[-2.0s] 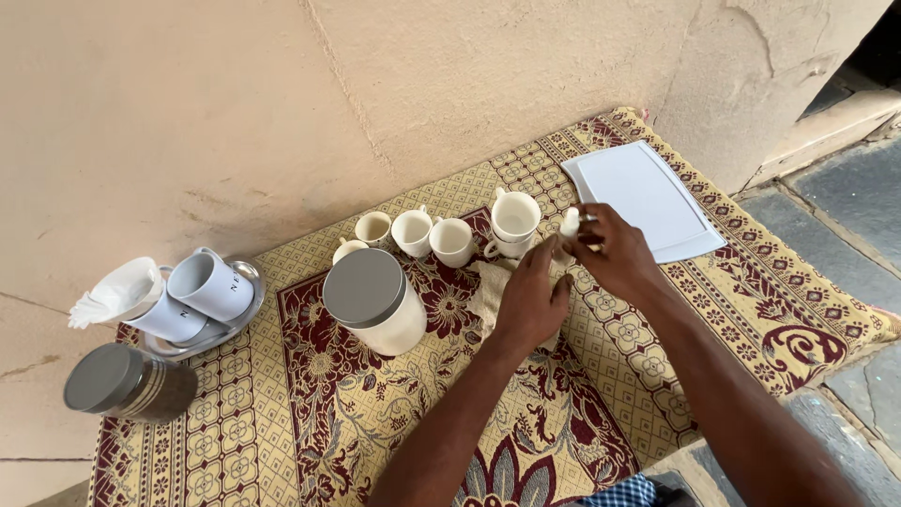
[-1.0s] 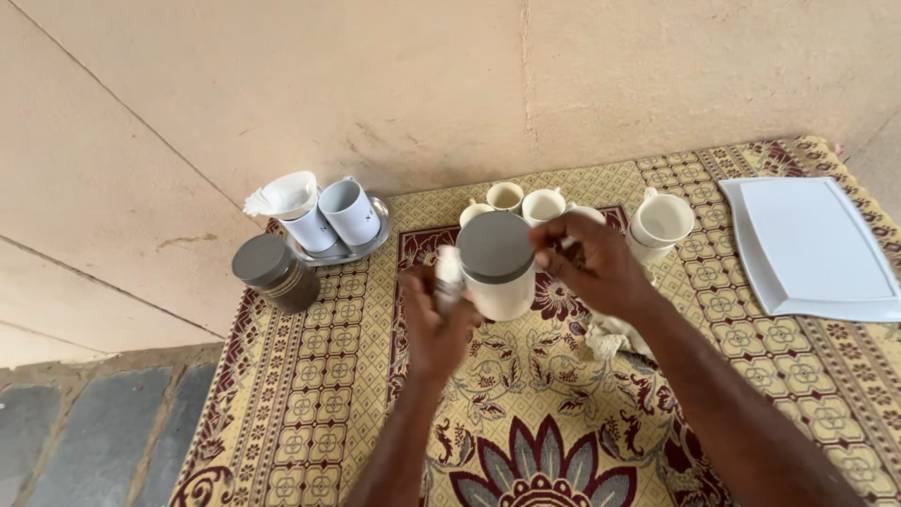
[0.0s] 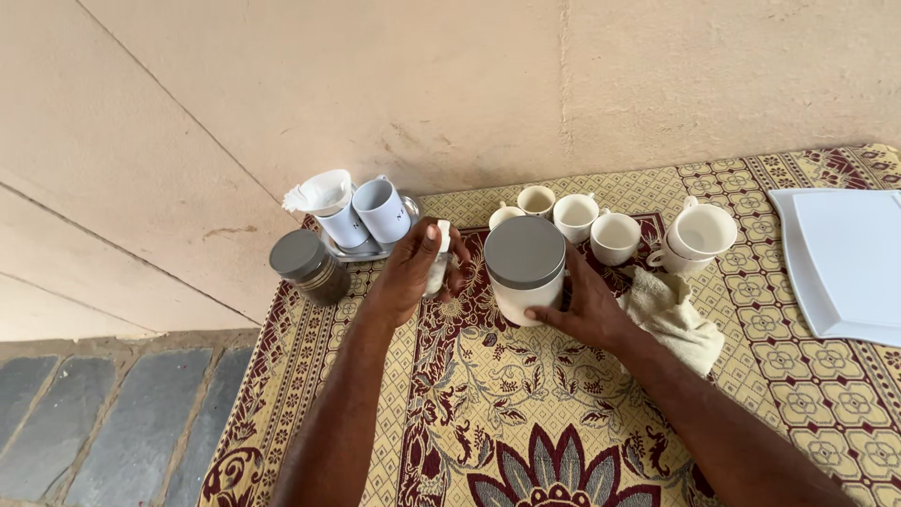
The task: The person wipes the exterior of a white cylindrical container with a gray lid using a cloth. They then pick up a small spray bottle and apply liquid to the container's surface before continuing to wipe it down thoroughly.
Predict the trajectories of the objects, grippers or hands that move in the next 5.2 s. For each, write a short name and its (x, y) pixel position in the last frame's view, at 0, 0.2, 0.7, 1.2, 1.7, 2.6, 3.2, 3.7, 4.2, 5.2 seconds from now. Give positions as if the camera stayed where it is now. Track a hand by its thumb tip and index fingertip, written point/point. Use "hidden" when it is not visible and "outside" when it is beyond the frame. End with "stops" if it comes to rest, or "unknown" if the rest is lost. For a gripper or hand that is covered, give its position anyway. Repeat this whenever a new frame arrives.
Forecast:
small spray bottle: (438, 261) (440, 253) (449, 242) (490, 217) (507, 216) (538, 203) (490, 226) (460, 206) (498, 184) (494, 224)
left hand: (429, 229)/(451, 244) (431, 211)/(461, 256) (466, 202)/(458, 248) (522, 214)/(486, 229) (528, 218)/(504, 221) (565, 202)/(539, 208) (515, 225)/(487, 236) (483, 204)/(454, 220) (524, 178)/(496, 191) (521, 211)/(502, 228)

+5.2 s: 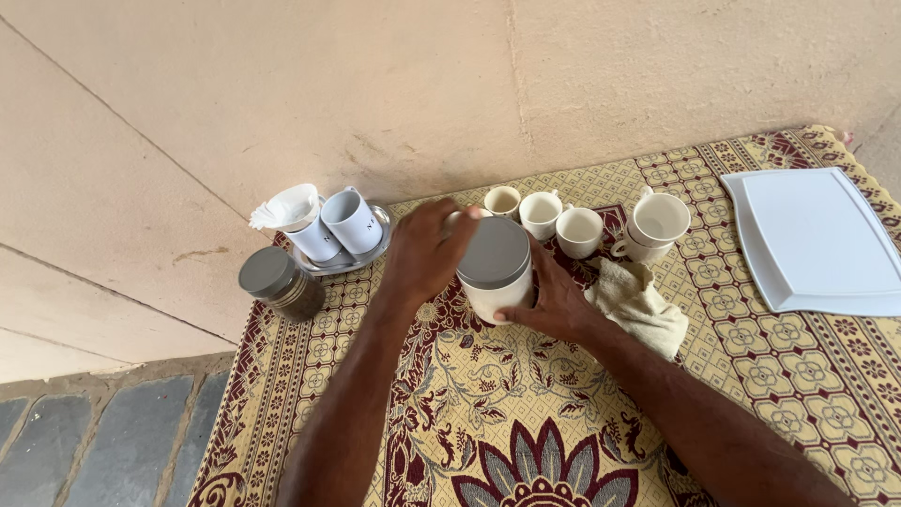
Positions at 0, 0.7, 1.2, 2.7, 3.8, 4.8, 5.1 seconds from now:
white cylindrical container with gray lid: (496, 270) (511, 261) (516, 262) (510, 274) (523, 265) stops
small spray bottle: (452, 224) (429, 276) (430, 285) (438, 299) hidden (440, 276) (438, 270)
left hand: (476, 210)/(461, 227) (442, 256)/(450, 277) (441, 268)/(448, 289) (423, 275)/(448, 298) (467, 274)/(475, 297) (432, 254)/(445, 277) (430, 246)/(449, 272)
right hand: (493, 316)/(522, 228) (502, 296)/(543, 230) (507, 292)/(546, 230) (506, 322)/(536, 232) (534, 280)/(559, 220) (540, 283)/(561, 222) (541, 285)/(565, 224)

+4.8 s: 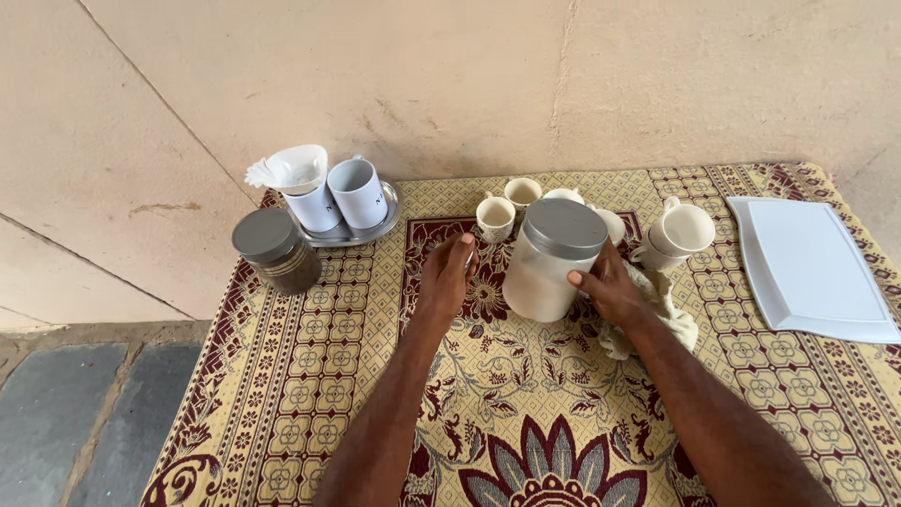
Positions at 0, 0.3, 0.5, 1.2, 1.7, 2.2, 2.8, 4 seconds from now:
white cylindrical container with gray lid: (552, 261) (551, 261) (553, 263) (550, 268) (542, 275) (530, 273) (531, 254) (537, 243)
small spray bottle: (469, 259) (467, 252) (457, 250) (454, 266) (463, 271) (470, 274) hidden (453, 269)
left hand: (466, 235)/(473, 261) (464, 226)/(475, 256) (449, 226)/(464, 251) (448, 249)/(454, 258) (458, 251)/(458, 255) (465, 255)/(467, 258) (473, 254)/(478, 276) (448, 249)/(458, 276)
right hand: (571, 278)/(586, 221) (569, 280)/(589, 223) (571, 281)/(589, 224) (566, 295)/(586, 228) (557, 308)/(600, 208) (524, 302)/(540, 197) (542, 266)/(539, 188) (547, 242)/(552, 178)

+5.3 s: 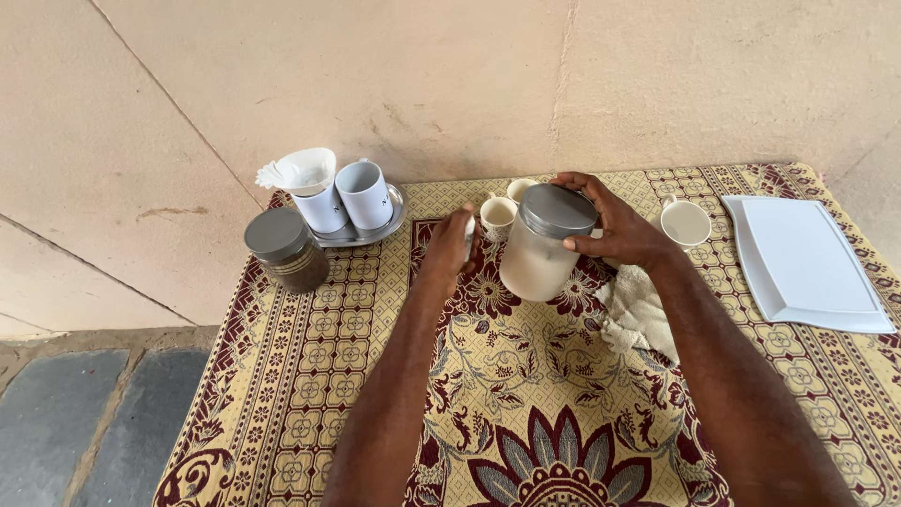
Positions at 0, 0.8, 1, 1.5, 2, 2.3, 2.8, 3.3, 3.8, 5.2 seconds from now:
white cylindrical container with gray lid: (546, 242) (547, 244) (541, 255) (536, 259) (527, 251) (529, 237) (536, 233) (536, 232) (537, 235) (532, 251)
small spray bottle: (469, 234) (457, 263) (446, 266) (455, 269) (460, 270) (466, 247) (475, 225) (476, 265) (446, 259) (466, 270)
left hand: (467, 206)/(477, 234) (451, 244)/(459, 255) (438, 241)/(455, 264) (449, 249)/(446, 251) (453, 250)/(457, 250) (474, 239)/(478, 260) (467, 200)/(477, 227) (469, 240)/(484, 265) (443, 240)/(451, 261) (460, 247)/(461, 252)
right hand: (564, 249)/(559, 177) (565, 255)/(556, 181) (566, 278)/(536, 196) (510, 272)/(556, 229) (546, 267)/(506, 202) (551, 241)/(518, 178) (557, 235)/(527, 175) (556, 234)/(526, 174) (559, 238)/(527, 175) (516, 266)/(538, 200)

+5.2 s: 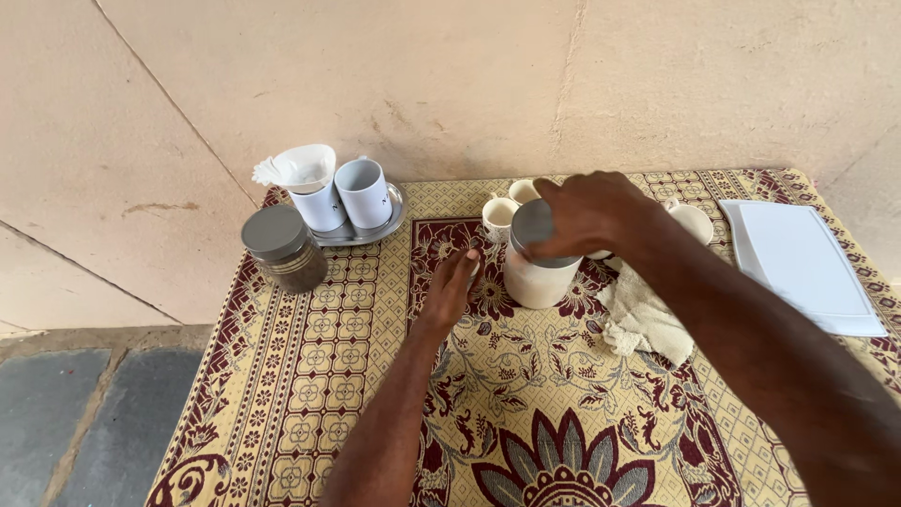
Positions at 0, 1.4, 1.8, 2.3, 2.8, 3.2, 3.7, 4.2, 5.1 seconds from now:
white cylindrical container with gray lid: (543, 253) (558, 241) (558, 239) (558, 240) (559, 241) (559, 243) (572, 243) stops
small spray bottle: (473, 272) (489, 231) hidden hidden hidden hidden hidden (505, 227) (514, 235)
left hand: (470, 248)/(468, 253) (483, 210)/(496, 227) (512, 226)/(519, 254) (490, 264)/(488, 287) (497, 279)/(494, 301) (497, 241)/(494, 268) (523, 207)/(524, 234) (508, 203)/(518, 210) (513, 217)/(522, 228)
right hand: (529, 268)/(550, 203) (580, 241)/(539, 180) (580, 239)/(539, 180) (580, 240)/(539, 181) (580, 242)/(539, 182) (586, 247)/(539, 185) (608, 255)/(558, 182) stops

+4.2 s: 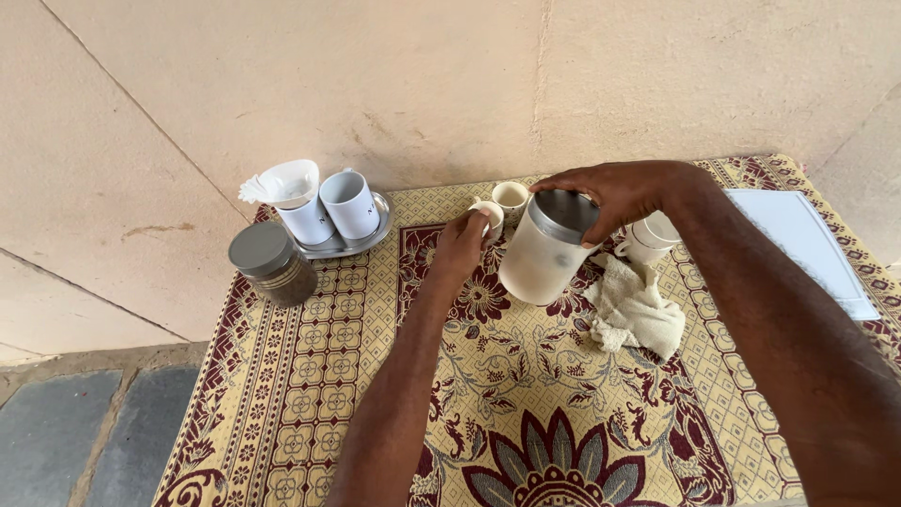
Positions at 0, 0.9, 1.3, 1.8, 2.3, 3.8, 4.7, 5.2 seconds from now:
white cylindrical container with gray lid: (549, 246) (550, 246) (549, 248) (539, 264) (507, 291) (538, 265) (533, 266) (527, 270)
small spray bottle: (484, 231) (494, 238) (472, 253) (448, 268) (444, 267) (486, 260) (474, 294) (438, 277)
left hand: (485, 208)/(497, 214) (492, 221)/(503, 231) (477, 255)/(467, 249) (438, 252)/(438, 253) (436, 249)/(444, 255) (506, 245)/(505, 261) (489, 284)/(485, 293) (436, 250)/(443, 274)
right hand: (588, 256)/(534, 185) (586, 259)/(535, 186) (585, 259)/(533, 186) (526, 273)/(532, 211) (533, 310)/(480, 255) (579, 272)/(515, 208) (576, 272)/(515, 208) (565, 279)/(503, 214)

